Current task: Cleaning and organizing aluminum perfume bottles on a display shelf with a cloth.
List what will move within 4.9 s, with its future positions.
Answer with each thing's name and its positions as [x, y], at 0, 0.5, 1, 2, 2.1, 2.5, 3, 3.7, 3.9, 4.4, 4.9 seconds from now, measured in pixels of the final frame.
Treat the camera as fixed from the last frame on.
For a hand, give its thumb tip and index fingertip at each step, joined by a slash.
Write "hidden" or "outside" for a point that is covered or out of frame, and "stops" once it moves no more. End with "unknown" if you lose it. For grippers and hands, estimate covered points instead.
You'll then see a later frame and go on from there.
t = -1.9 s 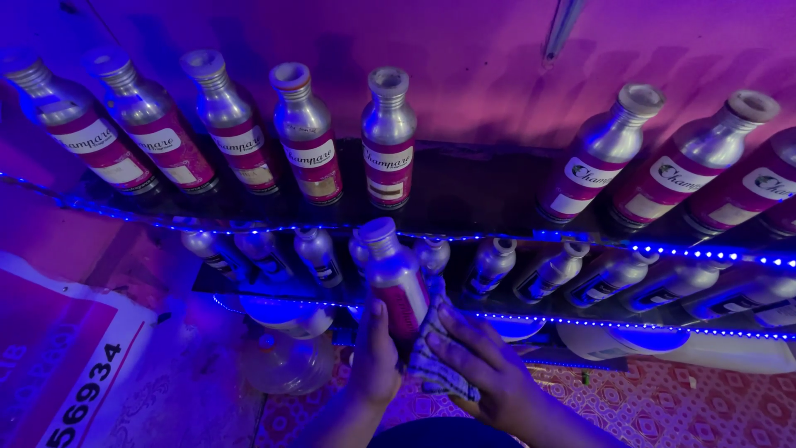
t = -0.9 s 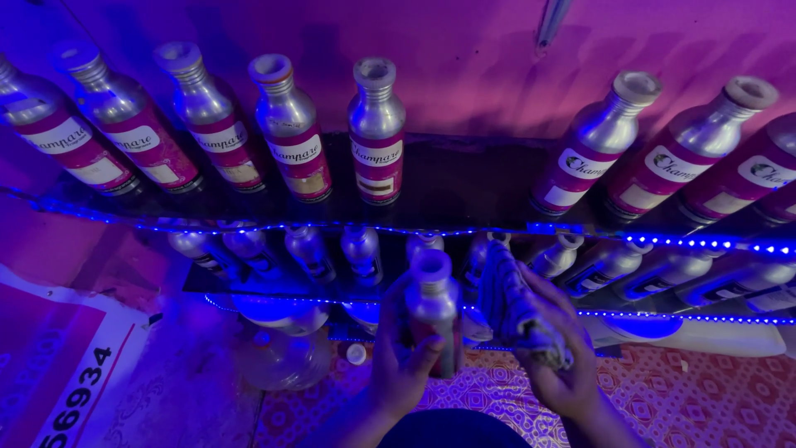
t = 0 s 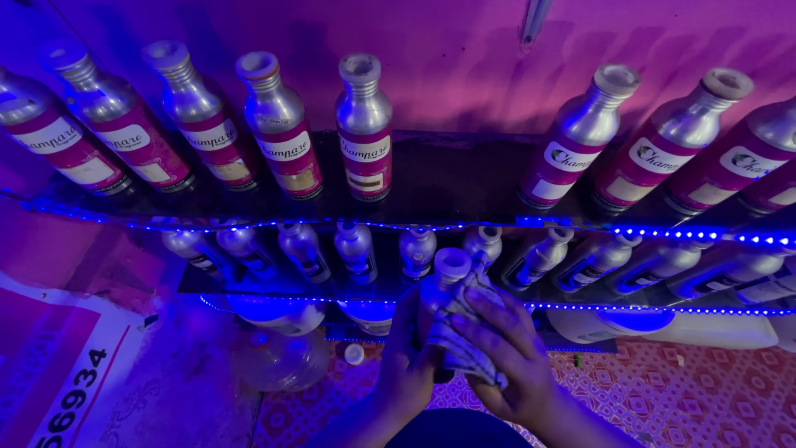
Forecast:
aluminum bottle with pink label: [443, 311] [445, 319] [445, 326] [447, 319] [432, 307] [444, 320] [397, 306] [404, 292] [410, 299] [440, 326] [389, 293]
striped cloth: [470, 330] [492, 318] [502, 300] [481, 327] [465, 331] [488, 328] [482, 310] [441, 337] [448, 340] [475, 312] [434, 348]
left hand: [440, 338]/[430, 288] [438, 336]/[430, 289] [426, 330]/[435, 291] [433, 321]/[435, 294] [415, 311]/[425, 288] [435, 330]/[435, 294] [361, 310]/[386, 280] [389, 301]/[396, 268] [404, 312]/[406, 277] [430, 327]/[437, 290] [371, 299]/[378, 270]
right hand: [459, 366]/[459, 319] [482, 333]/[476, 285] [523, 294]/[500, 270] [469, 336]/[482, 288] [460, 350]/[464, 305] [467, 340]/[473, 288] [504, 323]/[484, 287] [454, 358]/[446, 319] [451, 361]/[439, 331] [465, 332]/[463, 295] [449, 371]/[429, 343]

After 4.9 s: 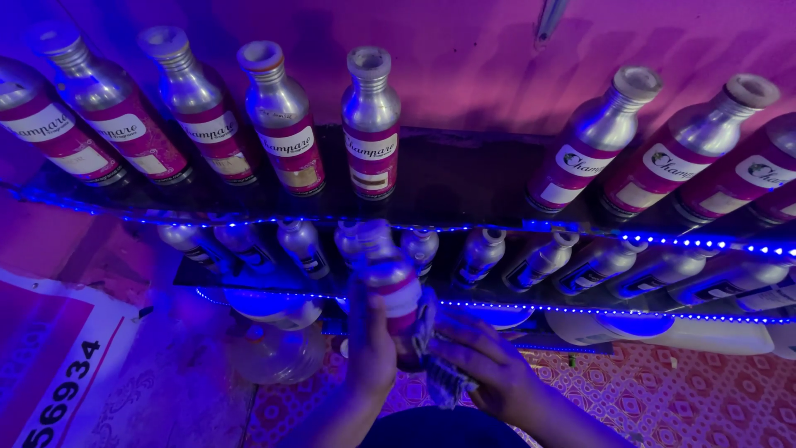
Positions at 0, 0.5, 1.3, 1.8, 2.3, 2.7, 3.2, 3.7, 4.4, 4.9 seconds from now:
aluminum bottle with pink label: [393, 294] [375, 286] [426, 312] [417, 314] [414, 309] [382, 294] [389, 296] [416, 303] [377, 304] [415, 315]
striped cloth: [438, 351] [432, 359] [459, 328] [450, 344] [453, 351] [433, 368] [439, 360] [447, 335] [465, 364] [494, 349]
left hand: [375, 300]/[383, 269] [348, 298]/[372, 270] [416, 329]/[418, 281] [400, 325]/[413, 285] [398, 329]/[399, 278] [351, 302]/[382, 276] [360, 304]/[388, 277] [391, 310]/[422, 281] [328, 290]/[391, 276] [372, 295]/[432, 283]
right hand: [452, 374]/[433, 346] [458, 385]/[427, 352] [461, 349]/[451, 316] [457, 365]/[441, 336] [458, 377]/[443, 345] [456, 385]/[428, 361] [455, 388]/[440, 348] [458, 355]/[449, 319] [483, 389]/[455, 357] [507, 367]/[495, 333]

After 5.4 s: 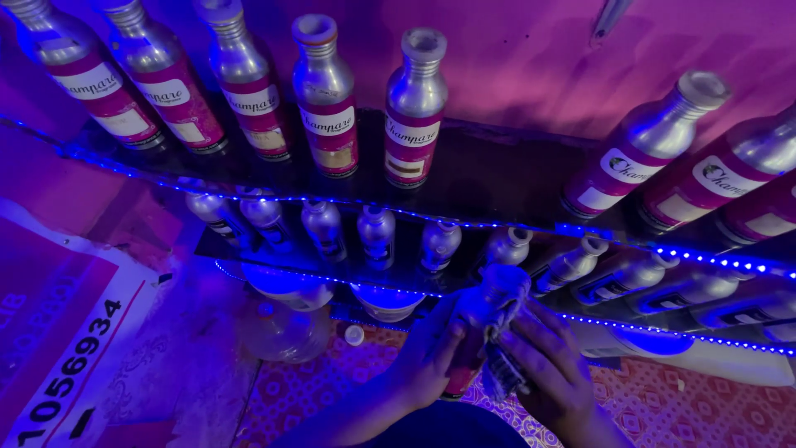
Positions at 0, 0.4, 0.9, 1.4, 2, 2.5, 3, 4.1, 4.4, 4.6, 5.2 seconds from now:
aluminum bottle with pink label: [479, 326] [491, 334] [480, 342] [488, 340] [431, 302] [410, 300] [434, 304] [510, 202] [535, 139] [531, 132] [523, 130]
striped cloth: [504, 346] [548, 308] [529, 330] [536, 323] [467, 337] [500, 323] [502, 311] [514, 323] [521, 272] [515, 286] [522, 305]
left hand: [461, 324]/[480, 299] [478, 368]/[490, 307] [459, 373]/[474, 309] [485, 376]/[483, 308] [409, 308]/[431, 279] [370, 291]/[420, 282] [431, 321]/[430, 279] [528, 252]/[489, 160] [542, 178]/[511, 118] [529, 158]/[508, 103] [521, 153]/[493, 95]
right hand: [498, 359]/[508, 332] [562, 339]/[565, 296] [552, 353]/[541, 322] [544, 354]/[540, 314] [479, 362]/[466, 329] [519, 329]/[517, 292] [509, 327]/[510, 289] [506, 344]/[528, 261] [521, 304]/[540, 216] [523, 320]/[532, 238] [522, 330]/[533, 266]

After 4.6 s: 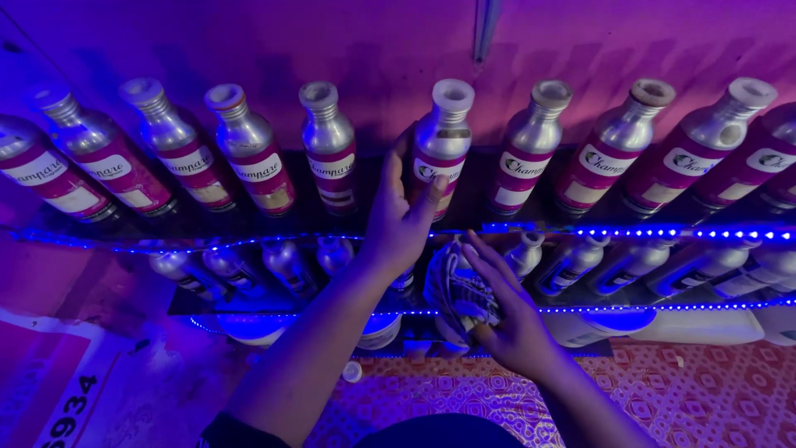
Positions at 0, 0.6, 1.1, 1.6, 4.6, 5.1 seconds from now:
striped cloth: [460, 292] [473, 310] [504, 360] [515, 397] hidden [355, 287]
right hand: [475, 323]/[465, 247] [478, 333]/[475, 271] [520, 387]/[518, 333] [519, 429]/[536, 382] unknown

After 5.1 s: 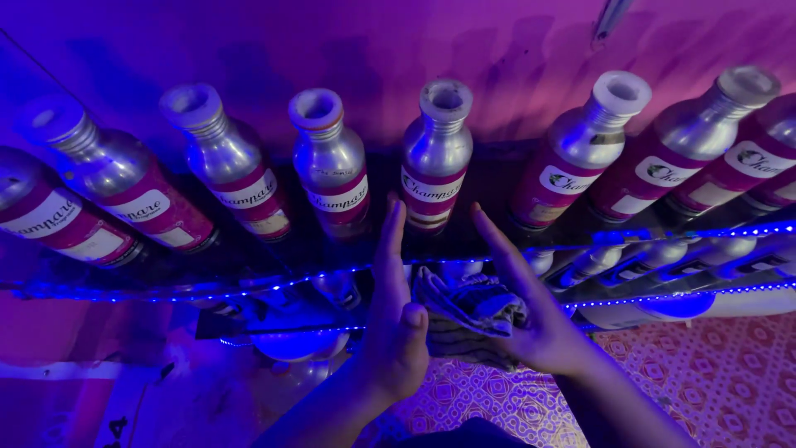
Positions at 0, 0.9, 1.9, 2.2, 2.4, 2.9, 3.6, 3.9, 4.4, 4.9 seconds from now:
striped cloth: [470, 317] [512, 383] [452, 358] [429, 388] [470, 363] [514, 357] [481, 366] [481, 357] [477, 362] [459, 394]
aluminum bottle with pink label: [434, 168] [404, 329] [410, 363] [402, 352] [420, 352] [456, 381] [437, 353] [434, 338] [434, 338] [408, 324]
left hand: [408, 317]/[388, 210] [447, 351]/[390, 307] [425, 403]/[401, 345] [418, 392]/[388, 343] [433, 398]/[403, 341] [453, 419]/[458, 349] [446, 392]/[413, 320] [447, 377]/[410, 310] [450, 378]/[410, 317] [401, 358]/[362, 297]
right hand: [475, 330]/[486, 215] [522, 403]/[482, 324] [453, 388]/[452, 334] [434, 407]/[428, 363] [473, 377]/[466, 333] [506, 346]/[490, 315] [491, 378]/[477, 316] [492, 379]/[479, 316] [484, 389]/[472, 339] [457, 418]/[449, 380]

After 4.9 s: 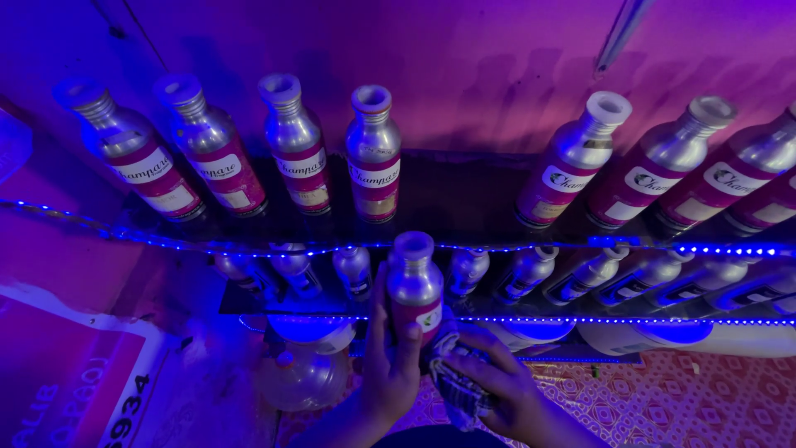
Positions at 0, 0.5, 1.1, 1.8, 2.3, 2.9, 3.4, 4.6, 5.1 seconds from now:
striped cloth: [458, 373] [472, 376] [454, 369] [492, 332] [474, 346] [469, 358] [458, 394] [452, 398] [453, 380]
aluminum bottle with pink label: [417, 301] [427, 302] [420, 292] [382, 299] [443, 329] [438, 323] [404, 316] [398, 312] [404, 307]
left hand: [408, 323]/[379, 272] [434, 343]/[397, 272] [416, 324]/[392, 259] [393, 326]/[363, 285] [447, 352]/[435, 291] [430, 351]/[426, 298] [383, 329]/[409, 304] [369, 320]/[391, 288] [386, 322]/[404, 288]
right hand: [454, 398]/[450, 357] [464, 396]/[466, 356] [452, 386]/[451, 353] [509, 349]/[501, 317] [462, 371]/[472, 326] [474, 386]/[463, 353] [474, 427]/[451, 378] [472, 431]/[443, 381] [466, 419]/[449, 368]

